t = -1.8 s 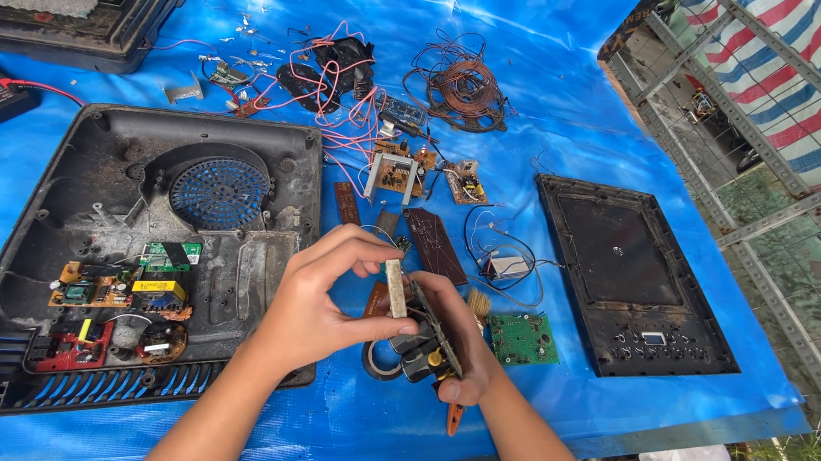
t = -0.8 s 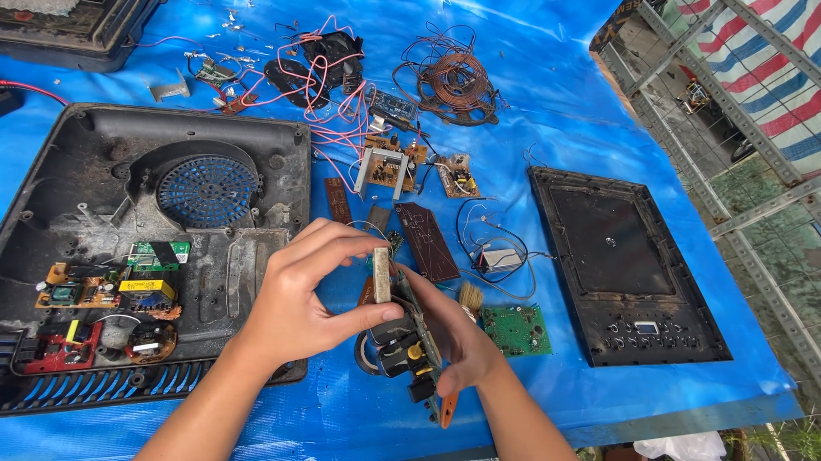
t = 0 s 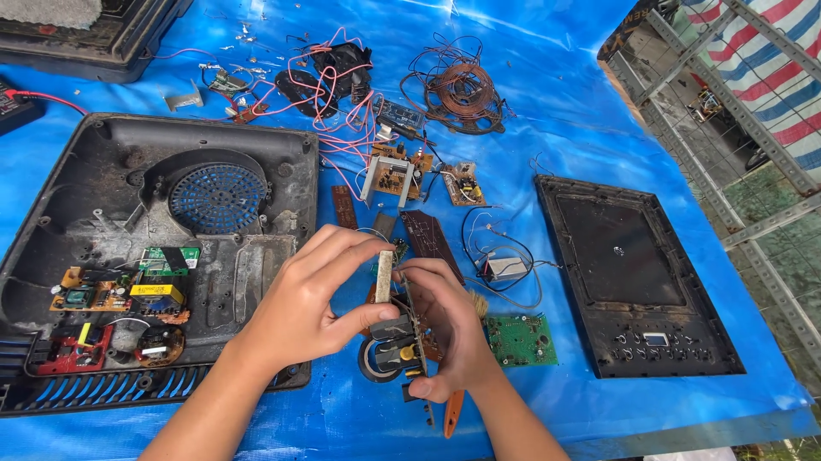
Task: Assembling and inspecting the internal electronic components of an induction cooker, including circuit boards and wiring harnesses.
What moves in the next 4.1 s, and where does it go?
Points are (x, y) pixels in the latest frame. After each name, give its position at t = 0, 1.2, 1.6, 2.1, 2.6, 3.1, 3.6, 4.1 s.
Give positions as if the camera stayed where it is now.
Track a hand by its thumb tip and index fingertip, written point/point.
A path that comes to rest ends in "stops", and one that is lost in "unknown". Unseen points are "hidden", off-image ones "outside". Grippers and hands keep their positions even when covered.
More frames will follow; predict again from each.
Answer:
green circuit board with black transformers: (404, 339) (412, 331) (405, 323) (408, 316) (408, 311) (404, 314) (404, 310) (410, 307)
left hand: (397, 315)/(389, 247) (404, 318)/(385, 250) (410, 383)/(390, 245) (415, 370)/(394, 243) (412, 341)/(390, 236) (417, 364)/(390, 237) (416, 367)/(390, 245) (418, 353)/(401, 254)
right hand: (418, 388)/(396, 273) (413, 380)/(414, 263) (405, 377)/(410, 261) (404, 375)/(411, 258) (406, 361)/(409, 252) (404, 366)/(411, 252) (404, 369)/(419, 250) (408, 357)/(435, 249)

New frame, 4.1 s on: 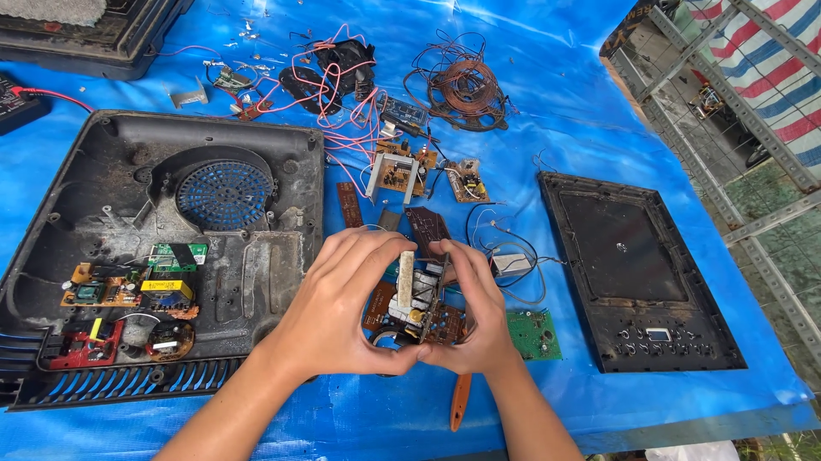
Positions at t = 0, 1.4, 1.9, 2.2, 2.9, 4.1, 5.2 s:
green circuit board with black transformers: (421, 302) (423, 311) (415, 281) (387, 400) (370, 412) (383, 420) (390, 446)
white rectangular ceramic resistor: (405, 278) (400, 306) (404, 292) (359, 413) (356, 437) (334, 444) outside
left hand: (429, 347)/(413, 250) (427, 336)/(419, 261) (434, 310)/(400, 217) (399, 414)/(325, 326) (391, 431)/(304, 386) (369, 456)/(325, 395) outside/(344, 460)
right hand: (419, 352)/(445, 246) (437, 350)/(402, 259) (519, 283)/(449, 227) (521, 248)/(520, 288) (340, 440)/(380, 390) outside/(390, 392) outside/(395, 416)

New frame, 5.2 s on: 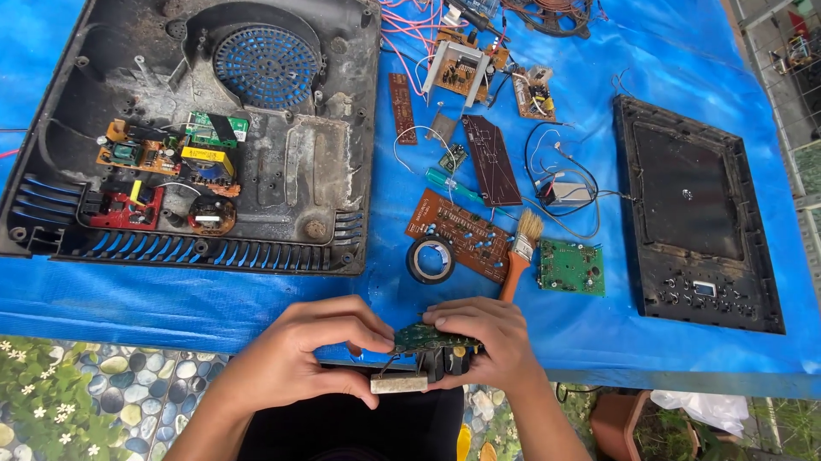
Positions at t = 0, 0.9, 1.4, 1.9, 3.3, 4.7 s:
green circuit board with black transformers: (434, 348) (435, 323) (447, 338) (447, 358) (456, 348) (465, 335)
white rectangular ceramic resistor: (399, 383) (431, 351) (398, 350) (399, 382) (404, 357) (446, 358)
left hand: (379, 402)/(390, 354) (464, 355)/(390, 306) (430, 360)/(397, 325) (377, 399)/(400, 358) (433, 374)/(392, 345) (432, 375)/(415, 324)
right hand: (428, 393)/(438, 322) (444, 359)/(444, 306) (424, 379)/(451, 313) (431, 402)/(447, 328) (433, 389)/(454, 318) (433, 376)/(463, 310)

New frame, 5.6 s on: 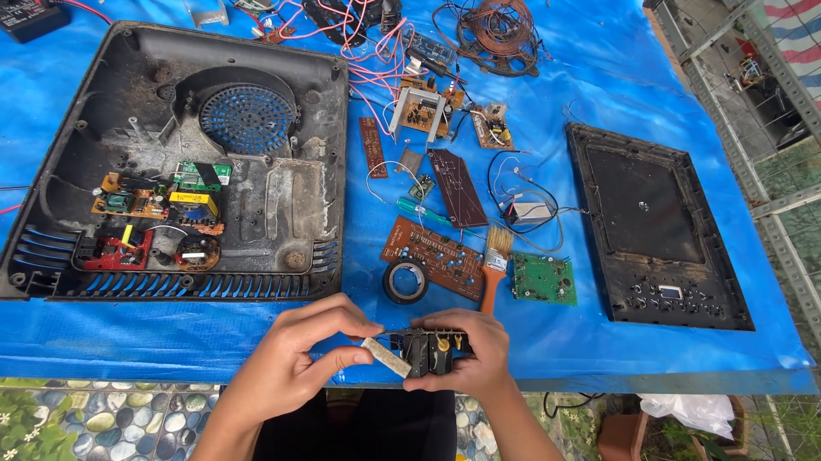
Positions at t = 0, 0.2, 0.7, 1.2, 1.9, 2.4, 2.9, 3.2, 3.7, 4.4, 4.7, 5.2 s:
green circuit board with black transformers: (431, 348) (431, 343) (425, 325) (433, 333) (438, 327) (453, 311) (547, 89) (532, 92) (545, 103) (506, 191) (496, 208) (497, 192)
white rectangular ceramic resistor: (386, 357) (390, 349) (418, 355) (396, 344) (405, 338) (447, 335) (613, 57) (578, 55) (602, 85) (565, 207) (546, 235) (537, 214)
left hand: (373, 353)/(381, 338) (379, 349)/(381, 327) (411, 378)/(390, 363) (381, 345)/(377, 325) (403, 349)/(378, 331) (436, 362)/(418, 331) (359, 318)/(352, 303) (382, 287)/(374, 276) (448, 216)/(432, 198) (474, 229)/(464, 185) (461, 222)/(454, 200) (478, 241)/(455, 185)
right hand: (403, 388)/(427, 324) (404, 382)/(431, 319) (401, 364)/(434, 309) (402, 371)/(435, 311) (406, 362)/(444, 305) (421, 336)/(466, 290) (588, 60)/(573, 51) (561, 48)/(547, 73) (578, 95)/(567, 75) (540, 213)/(518, 198) (522, 242)/(508, 195) (517, 220)/(505, 196)

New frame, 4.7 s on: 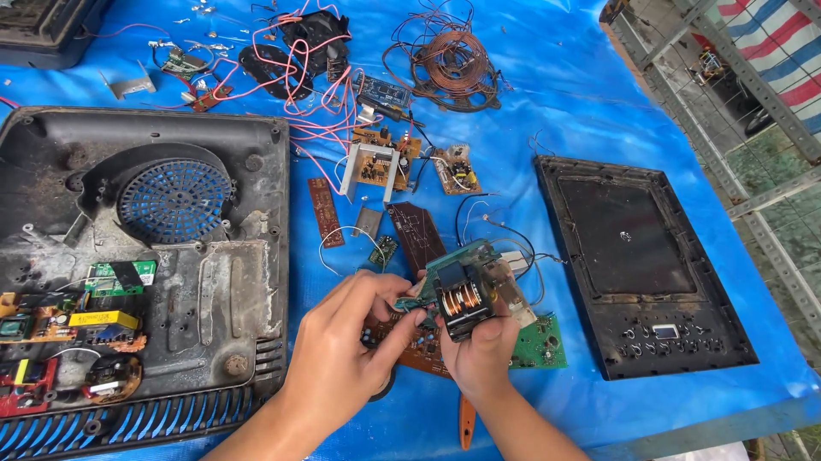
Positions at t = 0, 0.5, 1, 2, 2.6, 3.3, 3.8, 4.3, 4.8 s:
green circuit board with black transformers: (458, 289) (454, 278) (429, 287) (422, 278) (428, 281) (440, 271) (467, 254) (455, 256) (445, 288)
white rectangular ceramic resistor: (520, 311) (504, 296) (415, 306) (439, 291) hidden hidden hidden hidden (371, 109)
left hand: (416, 316)/(405, 291) (435, 346)/(401, 280) (402, 324)/(379, 294) (438, 349)/(419, 306) (324, 260)/(338, 241) (300, 313)/(307, 298) (330, 275)/(320, 224) (377, 103)/(358, 90) (414, 275)/(428, 253)
right hand: (491, 329)/(474, 260) (480, 313)/(468, 269) (404, 328)/(442, 269) (403, 311)/(437, 262) (395, 309)/(447, 261) (412, 286)/(456, 256) (435, 264)/(483, 240) (419, 279)/(471, 244) (419, 311)/(461, 265)

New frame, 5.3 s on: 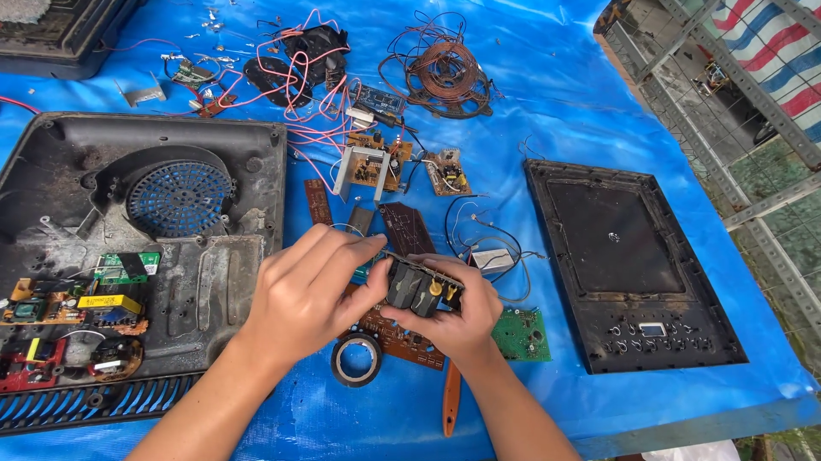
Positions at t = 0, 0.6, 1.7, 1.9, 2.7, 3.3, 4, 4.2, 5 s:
green circuit board with black transformers: (418, 283) (420, 282) (414, 290) (413, 289) (406, 272) (363, 250) (382, 230) (380, 216) (476, 269)
left hand: (391, 259)/(388, 251) (389, 254)/(390, 247) (372, 266)/(346, 273) (372, 266)/(346, 274) (362, 251)/(354, 261) (300, 198)/(310, 225) (319, 213)/(327, 237) (315, 211)/(331, 236) (409, 302)/(411, 289)
right hand: (388, 308)/(435, 265) (390, 310)/(436, 266) (383, 328)/(423, 265) (381, 328)/(423, 264) (401, 310)/(420, 271) (445, 274)/(394, 253) (437, 247)/(435, 260) (518, 253)/(436, 242) (533, 292)/(479, 235)

